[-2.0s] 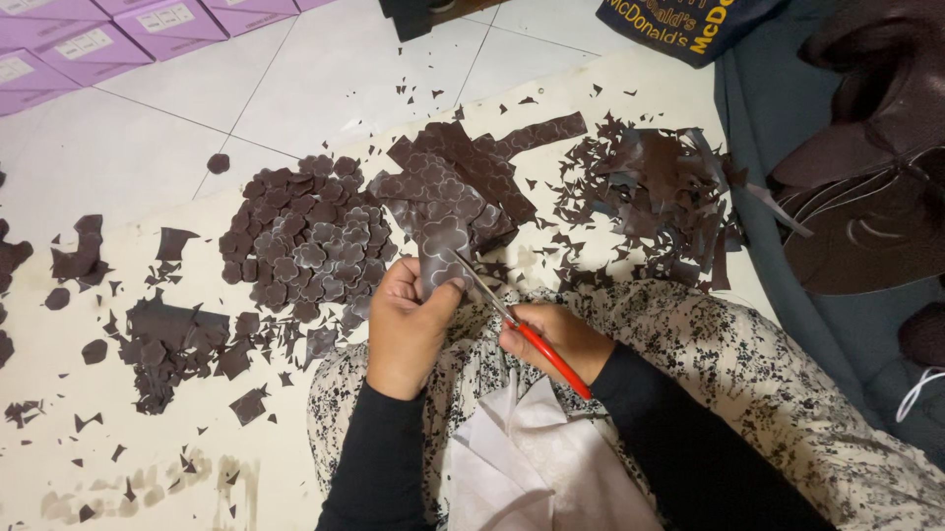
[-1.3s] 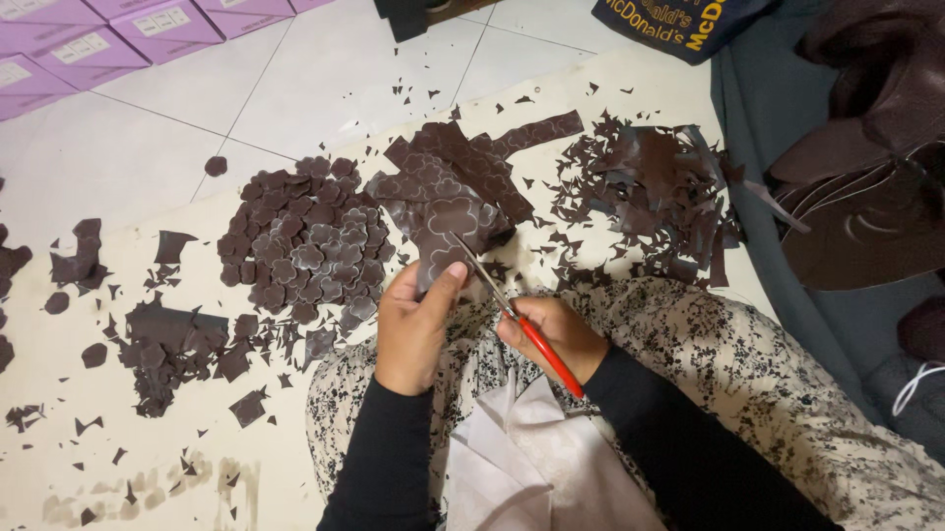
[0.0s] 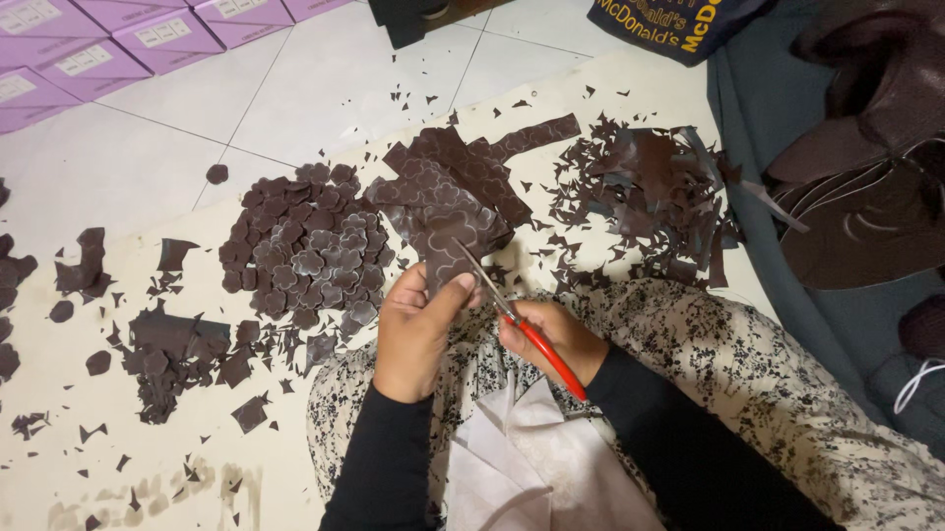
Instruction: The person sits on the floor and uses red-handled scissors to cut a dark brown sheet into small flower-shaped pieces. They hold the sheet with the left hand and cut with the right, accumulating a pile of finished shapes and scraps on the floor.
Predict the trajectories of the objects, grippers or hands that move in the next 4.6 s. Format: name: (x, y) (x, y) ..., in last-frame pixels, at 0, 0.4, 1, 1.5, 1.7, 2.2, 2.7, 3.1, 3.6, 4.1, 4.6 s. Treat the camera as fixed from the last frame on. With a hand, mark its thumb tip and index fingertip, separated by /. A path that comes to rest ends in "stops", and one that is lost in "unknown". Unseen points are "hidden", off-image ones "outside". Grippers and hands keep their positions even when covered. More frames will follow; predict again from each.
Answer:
dark brown sheet with flower outlines: (450, 254) (445, 255) (446, 256) (449, 253) (451, 256) (453, 263) (464, 241) (466, 247) (462, 249) (468, 263) (469, 264)
left hand: (464, 281)/(465, 276) (469, 279)/(469, 273) (456, 279)/(465, 274) (448, 280)/(454, 268) (448, 280)/(458, 270) (444, 285)/(453, 280) (454, 268)/(466, 261) (457, 270)/(465, 261) (452, 267)/(462, 261) (460, 282)/(468, 273) (452, 272)/(463, 274)
right hand: (500, 331)/(514, 345) (500, 327)/(515, 343) (501, 332)/(521, 345) (501, 334)/(519, 350) (501, 336)/(523, 349) (502, 340)/(533, 353) (501, 326)/(523, 342) (502, 329)/(516, 343) (500, 329)/(524, 346) (501, 334)/(518, 347) (501, 335)/(516, 346)

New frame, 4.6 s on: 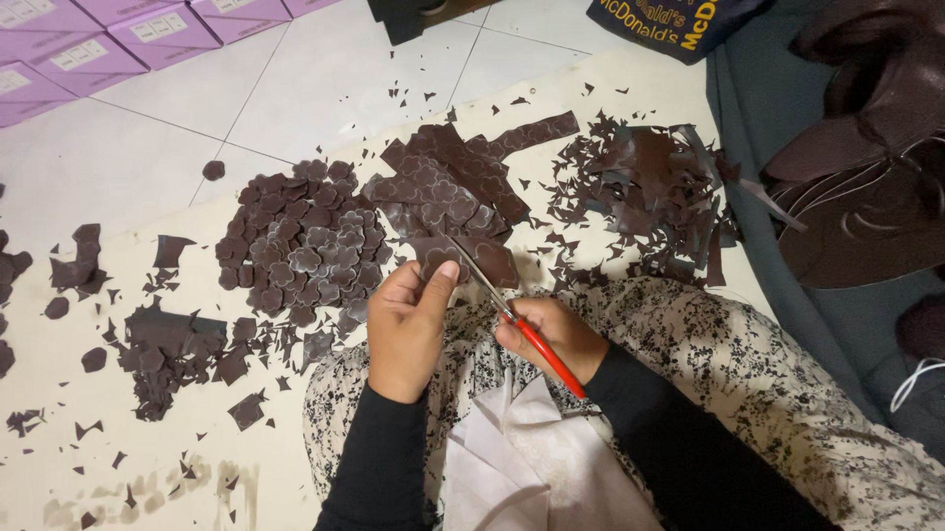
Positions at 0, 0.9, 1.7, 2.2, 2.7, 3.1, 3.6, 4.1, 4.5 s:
dark brown sheet with flower outlines: (467, 261) (472, 268) (472, 268) (472, 270) (461, 263) (476, 270) (478, 275) (482, 266) (486, 256)
left hand: (449, 270)/(460, 271) (453, 274)/(459, 276) (454, 273)/(459, 277) (454, 274)/(462, 278) (449, 273)/(447, 266) (460, 283)/(465, 283) (461, 285)/(466, 289) (468, 276)/(470, 281) (471, 270)/(476, 267)
right hand: (498, 332)/(513, 344) (500, 335)/(511, 346) (499, 338)/(509, 348) (507, 336)/(526, 349) (504, 338)/(517, 349) (508, 340)/(513, 350) (506, 350)/(525, 351) (508, 334)/(520, 343) (507, 320)/(513, 334)

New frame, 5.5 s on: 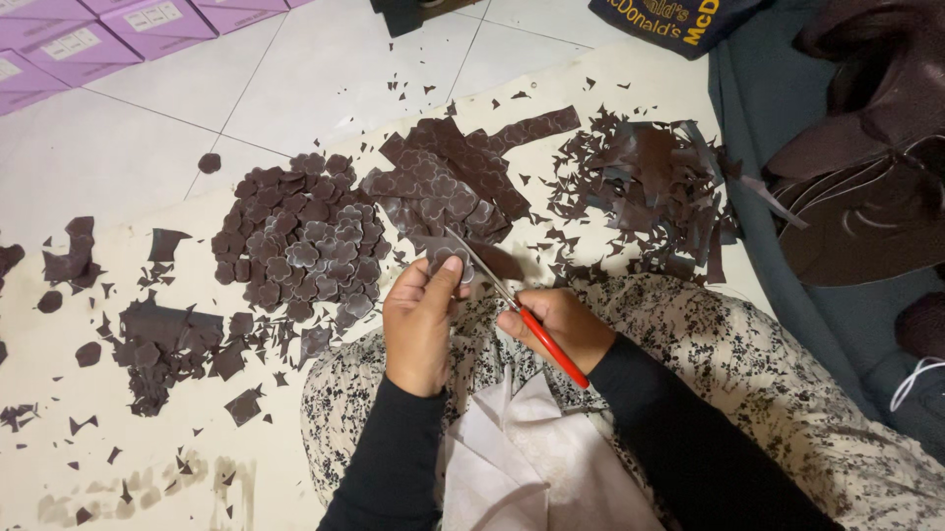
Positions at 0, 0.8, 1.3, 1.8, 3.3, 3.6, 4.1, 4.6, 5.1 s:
dark brown sheet with flower outlines: (470, 258) (467, 258) (445, 258) (442, 262) (445, 261) (444, 260) (464, 269) stops
left hand: (452, 264)/(460, 263) (458, 266)/(467, 259) (440, 263)/(437, 254) (451, 265)/(455, 271) (447, 268)/(446, 269) (446, 266)/(444, 263) (465, 276)/(463, 277) stops
right hand: (498, 317)/(526, 337) (500, 318)/(521, 337) (498, 323)/(525, 343) (494, 325)/(509, 338) (497, 328)/(520, 344) (497, 328)/(521, 344) (503, 321)/(505, 338) (502, 317)/(500, 328) (497, 330)/(505, 337)

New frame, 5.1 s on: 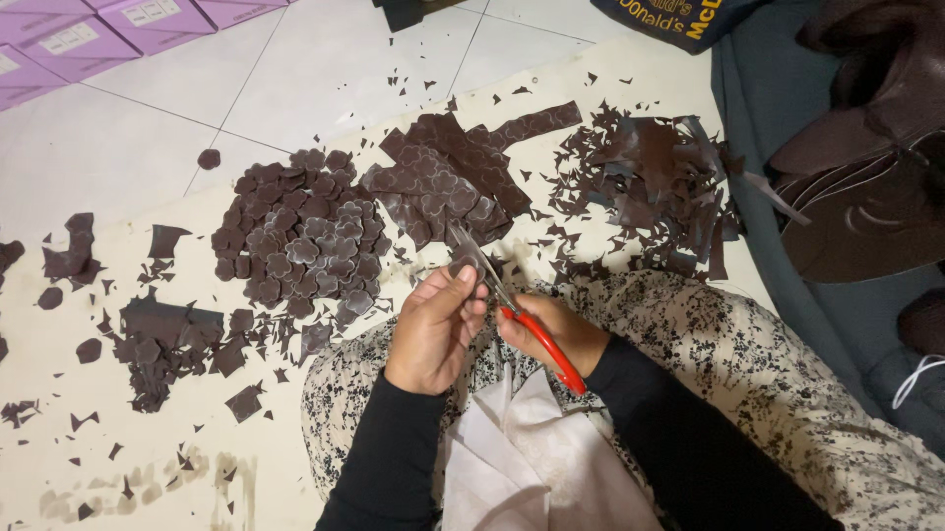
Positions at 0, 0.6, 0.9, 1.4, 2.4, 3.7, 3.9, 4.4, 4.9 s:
dark brown sheet with flower outlines: (467, 265) (465, 266) (459, 265) (447, 268) (437, 268) (449, 261) (456, 259) stops
left hand: (464, 272)/(470, 278) (460, 268)/(465, 272) (454, 268)/(459, 271) (454, 270)/(461, 272) (449, 273)/(449, 270) (456, 269)/(466, 263) (464, 269)/(473, 268) (468, 253)/(478, 252) (463, 252)/(469, 251)
right hand: (498, 327)/(506, 334) (498, 320)/(517, 335) (498, 319)/(525, 336) (496, 320)/(518, 337) (493, 327)/(526, 341) (498, 323)/(515, 336) (499, 325)/(512, 333) (509, 310)/(523, 325) (507, 312)/(526, 324)

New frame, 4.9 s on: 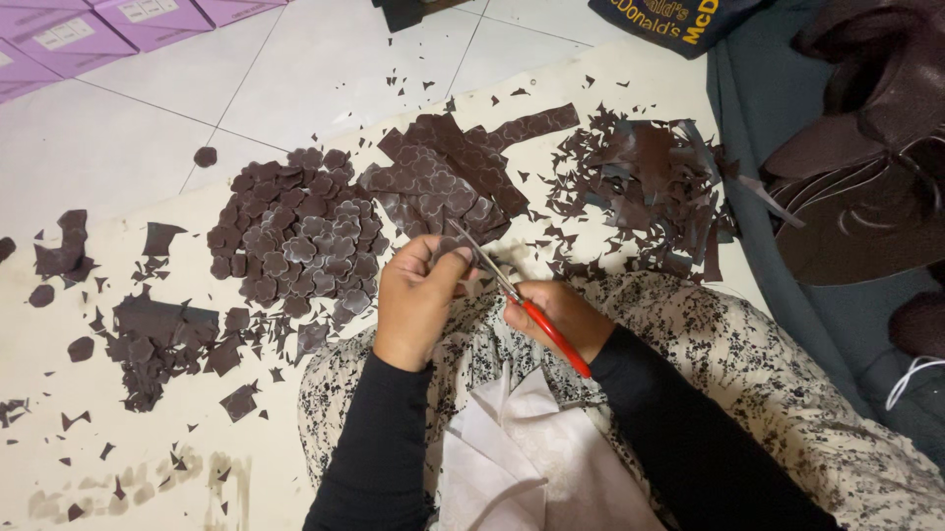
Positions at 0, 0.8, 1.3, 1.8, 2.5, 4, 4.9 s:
red-handled scissors: (521, 299) (520, 292) (537, 268) (557, 251) (557, 260) (754, 272) (819, 175)
dark brown sheet with flower outlines: (455, 254) (473, 260) (472, 291) (472, 291) hidden (473, 258) (464, 258)
small brown flower cutout: hidden hidden (468, 250) (424, 268) hidden hidden hidden
left hand: (461, 252)/(467, 251) (473, 245)/(471, 250) (462, 246)/(467, 232) (422, 255)/(430, 246) (478, 278)/(458, 262) (475, 224)/(474, 212) (456, 227)/(454, 213)
right hand: (504, 312)/(522, 324) (504, 300)/(524, 320) (518, 274)/(535, 300) (535, 241)/(547, 279) (524, 256)/(543, 290) (733, 284)/(750, 273) (803, 183)/(836, 175)

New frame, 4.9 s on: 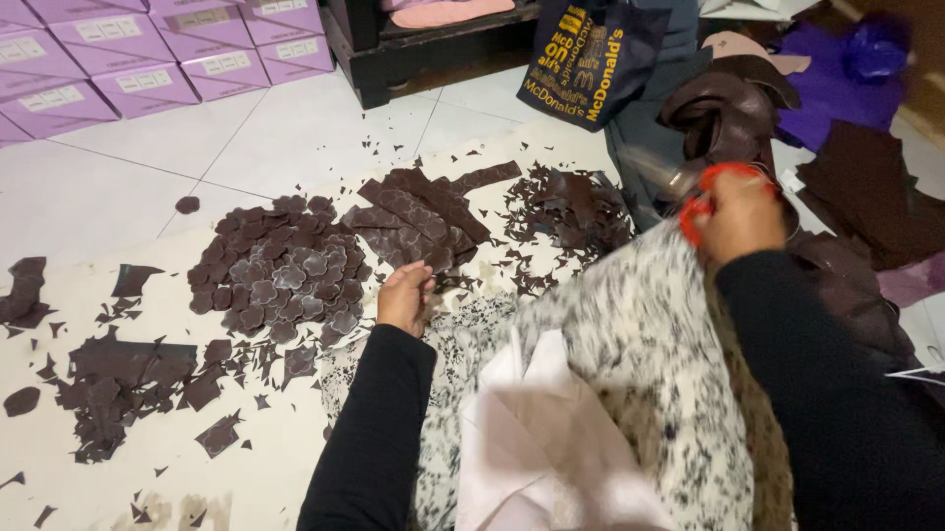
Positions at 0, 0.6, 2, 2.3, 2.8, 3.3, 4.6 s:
red-handled scissors: (697, 195) (572, 200) (514, 239) (503, 256) (500, 264) (496, 265) (493, 261)
dark brown sheet with flower outlines: (443, 277) (424, 243) (464, 122) (461, 154) (465, 160) (453, 164) (447, 164)
left hand: (432, 255)/(428, 246) (424, 249)/(418, 237) (453, 158)/(456, 158) (448, 184)/(453, 189) (457, 192)/(458, 198) (445, 194)/(447, 199) (438, 196)/(443, 206)
right hand: (688, 202)/(707, 193) (547, 213)/(564, 208) (487, 246)/(486, 252) (481, 263)/(474, 268) (481, 272)/(476, 282) (478, 273)/(479, 290) (478, 268)/(485, 292)

